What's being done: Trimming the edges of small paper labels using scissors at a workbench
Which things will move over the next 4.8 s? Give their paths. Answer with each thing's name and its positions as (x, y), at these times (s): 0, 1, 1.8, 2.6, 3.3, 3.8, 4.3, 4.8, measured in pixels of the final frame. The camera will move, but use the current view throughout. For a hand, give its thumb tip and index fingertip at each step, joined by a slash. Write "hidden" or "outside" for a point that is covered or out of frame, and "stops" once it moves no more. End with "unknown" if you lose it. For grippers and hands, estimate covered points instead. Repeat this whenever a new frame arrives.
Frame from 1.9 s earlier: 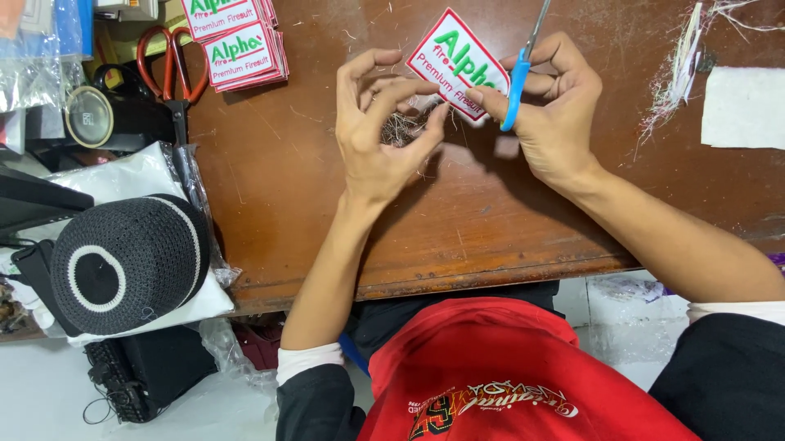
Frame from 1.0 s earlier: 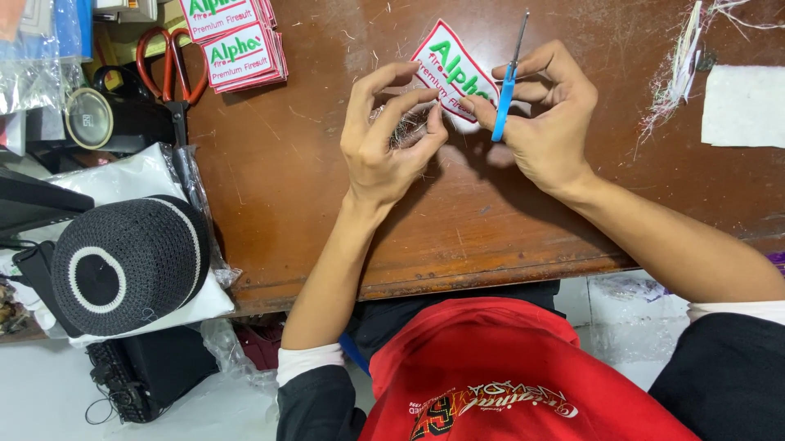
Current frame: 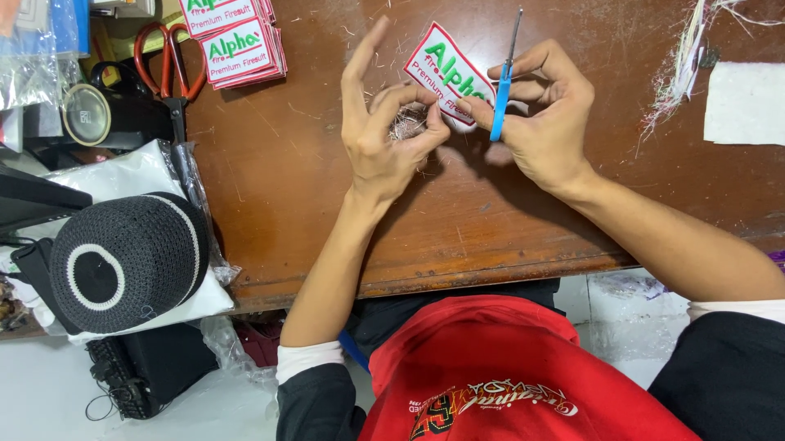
white Alpha label with red border: (450, 74) (417, 62) (410, 52) (407, 48) (408, 49) (405, 40) (462, 45) (425, 67)
small blue-handled scissors: (507, 76) (450, 131) (445, 140) (447, 132) (448, 131) (472, 100) (531, 46) (499, 68)
left hand: (433, 102)/(432, 96) (407, 87)/(397, 78) (401, 83)/(394, 72) (401, 83)/(399, 76) (403, 82)/(401, 77) (401, 82)/(399, 75) (422, 112)/(425, 113) (422, 98)/(393, 42)
right hand: (462, 107)/(507, 82) (441, 173)/(460, 161) (438, 183)/(449, 170) (441, 170)/(447, 165) (436, 169)/(449, 162) (444, 135)/(454, 117) (487, 66)/(494, 74) (462, 101)/(469, 102)

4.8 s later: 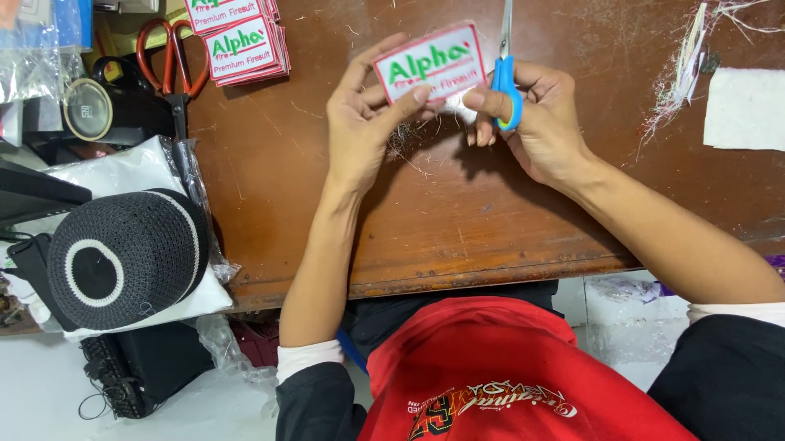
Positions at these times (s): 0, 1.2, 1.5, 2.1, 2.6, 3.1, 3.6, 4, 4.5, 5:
white Alpha label with red border: (430, 66) (399, 55) (402, 58) (398, 50) (401, 57) (399, 51) (406, 57) (405, 56) (400, 55) (457, 70)
small blue-handled scissors: (504, 69) (457, 129) (457, 129) (456, 131) (456, 130) (452, 130) (453, 132) (457, 133) (460, 132) (522, 66)
left hand: (427, 97)/(398, 40) (405, 80)/(376, 49) (409, 83)/(376, 55) (401, 78)/(373, 50) (407, 82)/(374, 57) (406, 80)/(378, 58) (413, 82)/(402, 57) (413, 83)/(403, 61) (405, 82)/(393, 59) (449, 104)/(427, 84)
right hand: (467, 100)/(473, 102) (444, 165)/(450, 172) (444, 166)/(453, 173) (443, 170)/(447, 171) (443, 167)/(448, 173) (438, 169)/(437, 167) (442, 171)/(436, 167) (453, 168)/(444, 171) (442, 172)/(443, 163) (477, 84)/(489, 104)

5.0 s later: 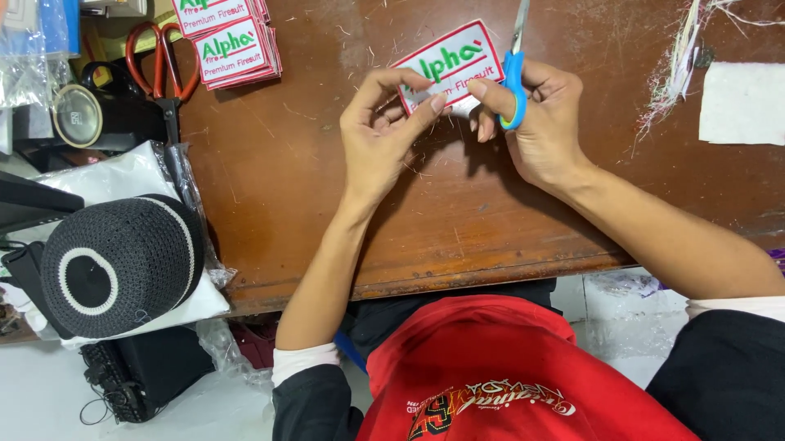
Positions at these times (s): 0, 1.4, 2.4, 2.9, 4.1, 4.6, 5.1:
white Alpha label with red border: (449, 70) (456, 90) (449, 78) (455, 72) (445, 85) (441, 86) (403, 79)
small blue-handled scissors: (514, 65) (495, 102) (501, 79) (496, 90) (493, 89) (493, 80) (476, 99)
left hand: (441, 104)/(419, 84) (449, 113)/(445, 106) (431, 99)/(409, 97) (457, 111)/(454, 96) (452, 114)/(450, 106) (451, 114)/(445, 101) (422, 95)/(416, 90)
right hand: (469, 84)/(482, 104) (457, 113)/(474, 107) (461, 102)/(468, 105) (465, 102)/(470, 96) (460, 105)/(467, 103) (458, 102)/(465, 103) (449, 144)/(452, 138)

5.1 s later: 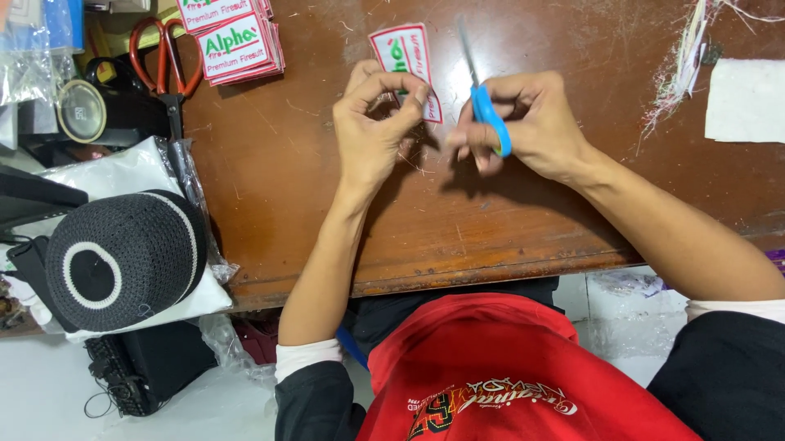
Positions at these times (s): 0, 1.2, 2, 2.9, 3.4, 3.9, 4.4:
white Alpha label with red border: (406, 75) (402, 68) (436, 88) (410, 81) (417, 84) (418, 82) (423, 87)
small blue-handled scissors: (480, 96) (483, 83) (497, 69) (506, 61) (488, 75) stops
left hand: (425, 91)/(419, 87) (418, 89)/(415, 85) (443, 110)/(441, 106) (429, 90)/(427, 71) (432, 92)/(431, 74) (433, 91)/(431, 74) (438, 97)/(434, 76)
right hand: (452, 140)/(455, 135) (448, 114)/(451, 96) (463, 95)/(469, 95) (465, 88)/(469, 86) (453, 104)/(460, 101) stops

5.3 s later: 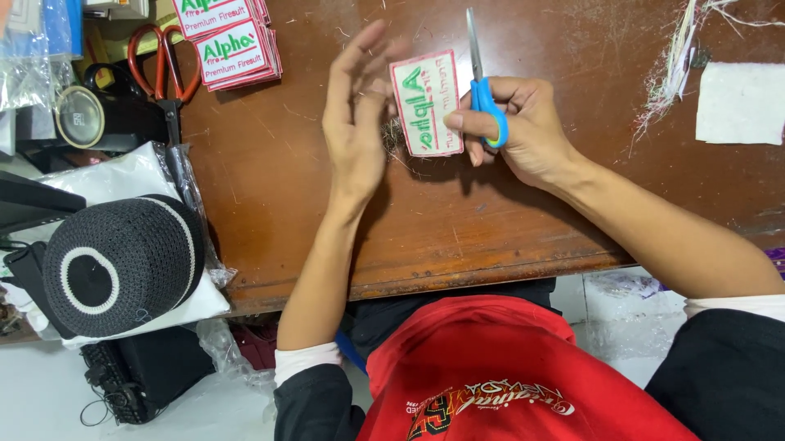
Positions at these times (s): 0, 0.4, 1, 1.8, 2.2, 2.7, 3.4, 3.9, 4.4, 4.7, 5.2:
white Alpha label with red border: (428, 105) (383, 104) (398, 107) (403, 111) (396, 104) (392, 95) (443, 88) (390, 74) (403, 82) (406, 82) (410, 82)
small blue-handled scissors: (480, 88) (468, 102) (447, 136) (448, 130) (446, 130) (481, 78) (509, 58) (449, 136) (452, 129) (453, 125) (455, 118)
left hand: (386, 87)/(385, 40) (396, 87)/(390, 89) (409, 90)/(404, 94) (415, 93)/(412, 91) (399, 83)/(401, 86) (391, 95)/(394, 72) (424, 112)/(400, 69) (402, 90)/(391, 72) (407, 89)/(411, 89) (407, 90)/(410, 80) (410, 89)/(413, 81)
right hand: (447, 124)/(456, 123) (444, 149)/(443, 140) (425, 171)/(424, 154) (437, 159)/(438, 157) (424, 171)/(429, 158) (444, 112)/(453, 108) (466, 88)/(474, 100) (438, 180)/(445, 173) (442, 167)/(444, 171) (452, 155)/(445, 169) (444, 160)/(441, 157)

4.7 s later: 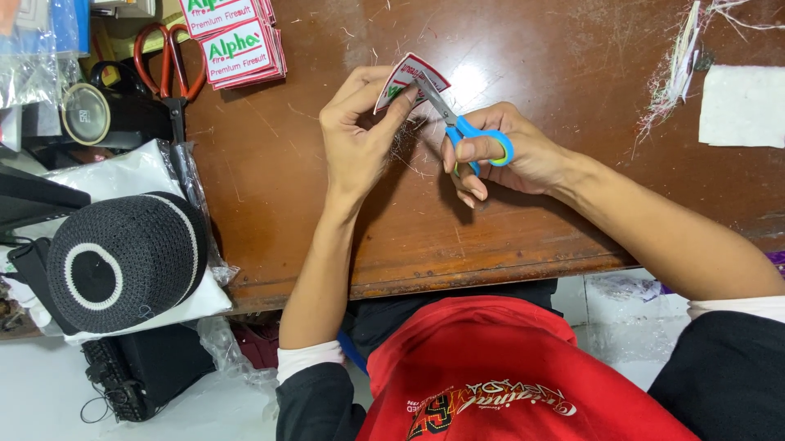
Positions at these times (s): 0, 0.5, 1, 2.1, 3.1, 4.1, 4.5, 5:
white Alpha label with red border: (411, 83) (415, 83) (419, 87) (452, 93) (445, 94) (416, 80) (414, 79) (440, 94)
small blue-handled scissors: (457, 126) (459, 120) (505, 73) (499, 81) (480, 103) (458, 129) (457, 128) (489, 81)
left hand: (412, 92)/(415, 82) (415, 90)/(417, 83) (425, 97)/(392, 53) (436, 100)/(436, 90) (439, 105)/(439, 96) (411, 92)/(412, 91) (410, 93)/(411, 91) (430, 109)/(429, 104)
right hand: (455, 156)/(449, 171) (448, 162)/(445, 158) (458, 103)/(479, 92) (468, 98)/(477, 80) (472, 106)/(476, 89) (443, 171)/(449, 173) (442, 172)/(453, 170) (455, 106)/(464, 99)

